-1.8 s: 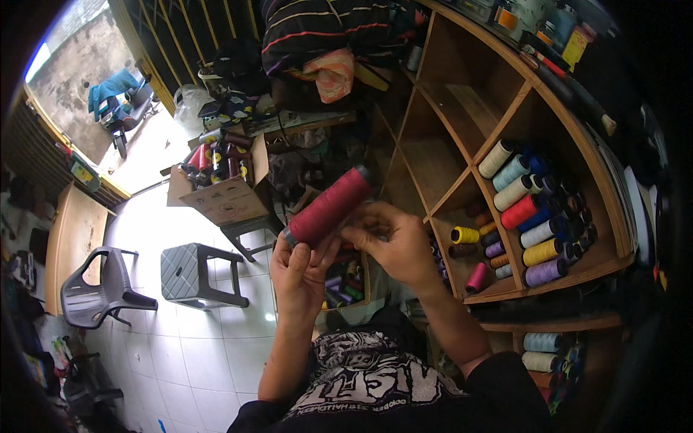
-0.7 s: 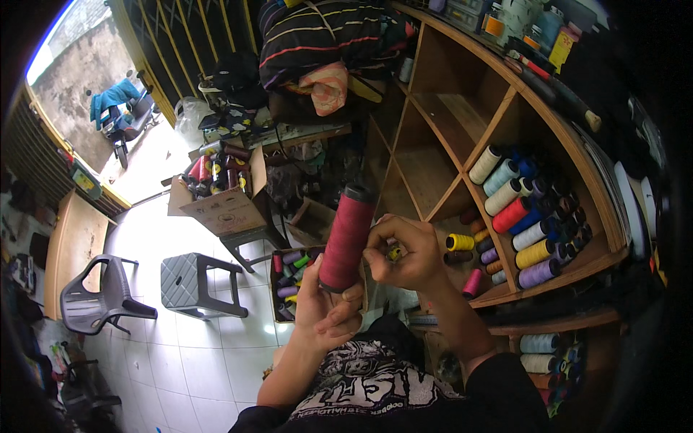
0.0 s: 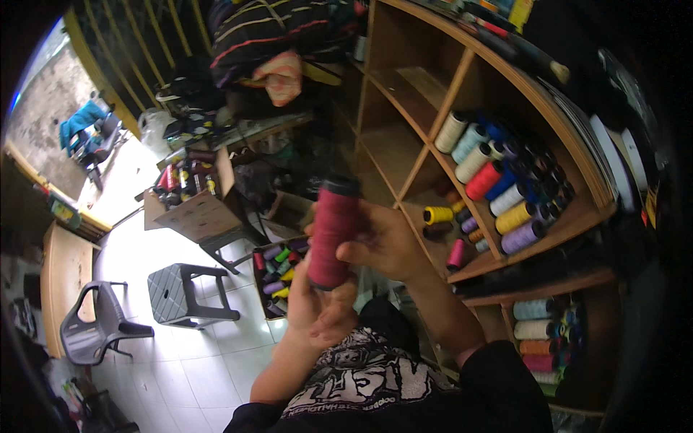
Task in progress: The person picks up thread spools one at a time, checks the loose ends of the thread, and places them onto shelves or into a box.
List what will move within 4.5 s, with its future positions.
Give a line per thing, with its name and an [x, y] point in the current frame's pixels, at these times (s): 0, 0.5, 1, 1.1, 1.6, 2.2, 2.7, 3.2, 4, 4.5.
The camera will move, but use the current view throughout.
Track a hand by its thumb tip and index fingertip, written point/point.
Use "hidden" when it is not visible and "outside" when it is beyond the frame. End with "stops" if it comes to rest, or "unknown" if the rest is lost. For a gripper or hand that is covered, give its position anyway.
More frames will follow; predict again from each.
dark red thread spool: [332, 233] [380, 262] [450, 204] [452, 199] [449, 197] hidden hidden [436, 197] stops
bright yellow thread spool: [439, 215] [439, 215] [439, 215] [439, 215] [439, 215] [433, 218] [388, 199] [340, 239] [314, 240] [315, 240]
left hand: [303, 250]/[336, 282] [350, 271]/[368, 302] [329, 275]/[358, 285] [317, 275]/[344, 281] [315, 278]/[336, 281] [304, 277]/[322, 278] [330, 259]/[326, 247] [351, 273]/[324, 236] [314, 263]/[308, 243] [322, 260]/[311, 243]
right hand: [341, 254]/[327, 202] [410, 252]/[388, 230] [453, 203]/[464, 199] [452, 196]/[466, 194] [448, 197]/[462, 193] [434, 226]/[429, 212] [406, 203]/[400, 187] [371, 243]/[373, 204] [389, 204]/[394, 193] [350, 243]/[343, 233]

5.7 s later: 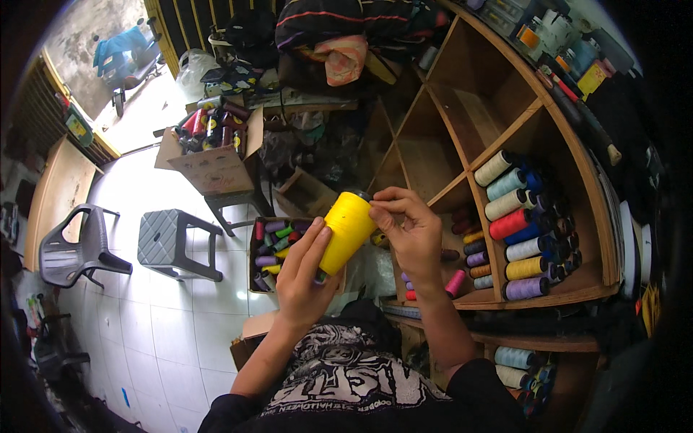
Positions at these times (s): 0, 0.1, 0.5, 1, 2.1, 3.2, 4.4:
bright yellow thread spool: [345, 232] [345, 231] [338, 228] [327, 229] [336, 233] [323, 227] [319, 229]
left hand: [337, 262]/[326, 228] [334, 260]/[328, 229] [322, 262]/[334, 233] [320, 260]/[330, 235] [327, 266]/[345, 256] [313, 258]/[327, 235] [326, 258]/[303, 220]
right hand: [374, 214]/[374, 204] [380, 206]/[379, 199] [354, 228]/[352, 216] [359, 221]/[361, 210] [382, 220]/[383, 204] [373, 229]/[371, 236] [344, 233]/[341, 191]

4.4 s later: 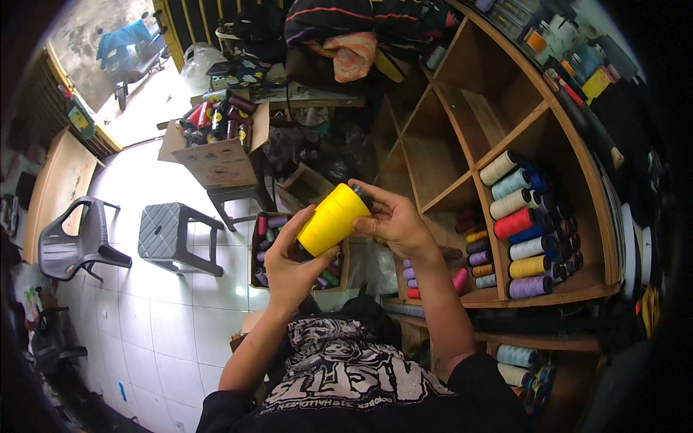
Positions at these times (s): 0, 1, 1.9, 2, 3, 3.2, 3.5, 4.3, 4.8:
bright yellow thread spool: [334, 220] [472, 239] stops
brown thread spool: [450, 253] [450, 253] [444, 250] [444, 250] [385, 224] [380, 228] [370, 223] [372, 222] [366, 219]
left hand: [336, 251]/[313, 212] [361, 294]/[347, 261] [353, 295]/[344, 270] [352, 295]/[343, 271] [365, 274]/[355, 236] [363, 278]/[353, 238] [358, 273]/[346, 230] [358, 276]/[353, 235] [348, 269]/[340, 231]
right hand: [356, 226]/[352, 184] [466, 247]/[485, 250] [450, 266]/[452, 250] [449, 267]/[450, 252] [379, 264]/[381, 244] [379, 256]/[384, 248] [419, 244]/[424, 234] [369, 255]/[375, 250] [393, 249]/[402, 233]

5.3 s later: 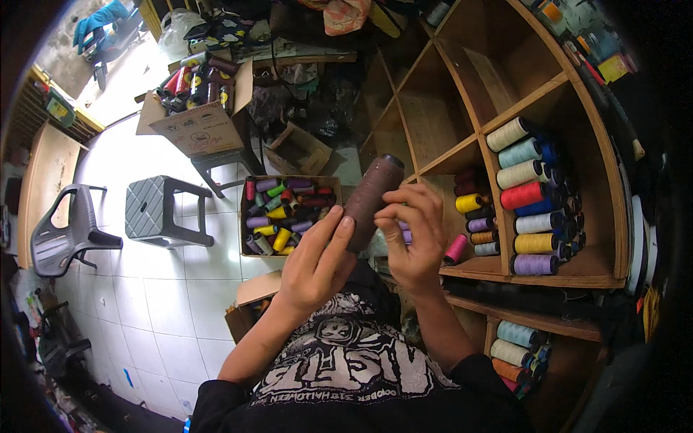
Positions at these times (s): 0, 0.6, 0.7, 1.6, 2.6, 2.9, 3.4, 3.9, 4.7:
brown thread spool: [370, 200] [381, 219] [379, 223] [366, 235] [368, 220] [370, 220] [370, 210] [392, 204] [372, 183]
left hand: [343, 249]/[348, 218] [347, 252]/[366, 251] [350, 256]/[364, 260] [340, 267]/[340, 277] [336, 253]/[352, 246] [342, 251]/[349, 241] [338, 243]/[349, 230] [371, 256]/[376, 230] [342, 182]/[334, 155]
right hand: [374, 221]/[382, 214] [396, 220]/[404, 167] [393, 230]/[388, 185] [429, 173]/[420, 188] [410, 213]/[414, 198] [407, 216]/[412, 204] [440, 170]/[435, 172] [396, 220]/[381, 181] [408, 205]/[362, 193]

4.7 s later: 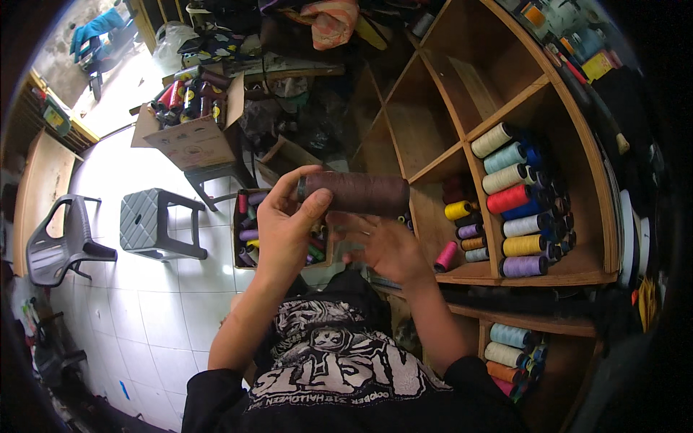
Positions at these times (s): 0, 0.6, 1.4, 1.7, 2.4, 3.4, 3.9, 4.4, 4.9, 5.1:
brown thread spool: [354, 193] [317, 164] [340, 211] [352, 206] [412, 259] [438, 237] [462, 226] stops
pink thread spool: [446, 255] [446, 255] [446, 255] [446, 255] [446, 255] [446, 255] [446, 255] [446, 255] [429, 233] [411, 232]
left hand: [325, 192]/[318, 167] [293, 176]/[277, 160] [317, 228]/[298, 176] [338, 225]/[321, 191] [361, 246]/[368, 208] [412, 269]/[428, 231] [362, 273]/[360, 231] [349, 268]/[349, 231] [348, 252]/[345, 234] [365, 223]/[365, 209]
right hand: [390, 212]/[347, 203] [338, 261]/[328, 251] [350, 235]/[341, 223] [357, 227]/[356, 221] [397, 237]/[392, 234] [407, 258]/[421, 246] [452, 230]/[461, 242] [454, 240]/[460, 248] [432, 234]/[429, 231] [415, 237]/[402, 225]

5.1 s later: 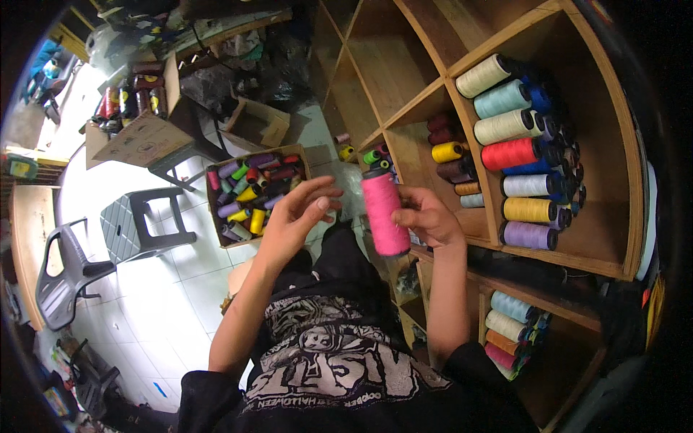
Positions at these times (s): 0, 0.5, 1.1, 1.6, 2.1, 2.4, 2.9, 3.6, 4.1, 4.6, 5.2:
pink thread spool: [386, 213] [332, 232] [337, 231] [351, 228] [332, 215] [332, 214] [319, 213] [320, 206] [317, 204] [320, 204] [320, 199]
left hand: [329, 203]/[330, 181] [317, 234]/[315, 191] [324, 228]/[318, 188] [336, 223]/[329, 188] [306, 206]/[299, 176] [308, 207]/[297, 175] [282, 201]/[279, 174] [280, 199]/[277, 172] [278, 199]/[275, 173] [283, 199]/[278, 171] [283, 193]/[280, 181]
right hand: [393, 215]/[377, 195] [344, 213]/[335, 203] [371, 187]/[375, 170] [364, 186]/[366, 182] [347, 242]/[358, 219] [361, 217]/[368, 209] [357, 242]/[365, 204] [403, 168]/[394, 176] [367, 195]/[365, 187] [357, 212]/[360, 195] [386, 184]/[381, 185]

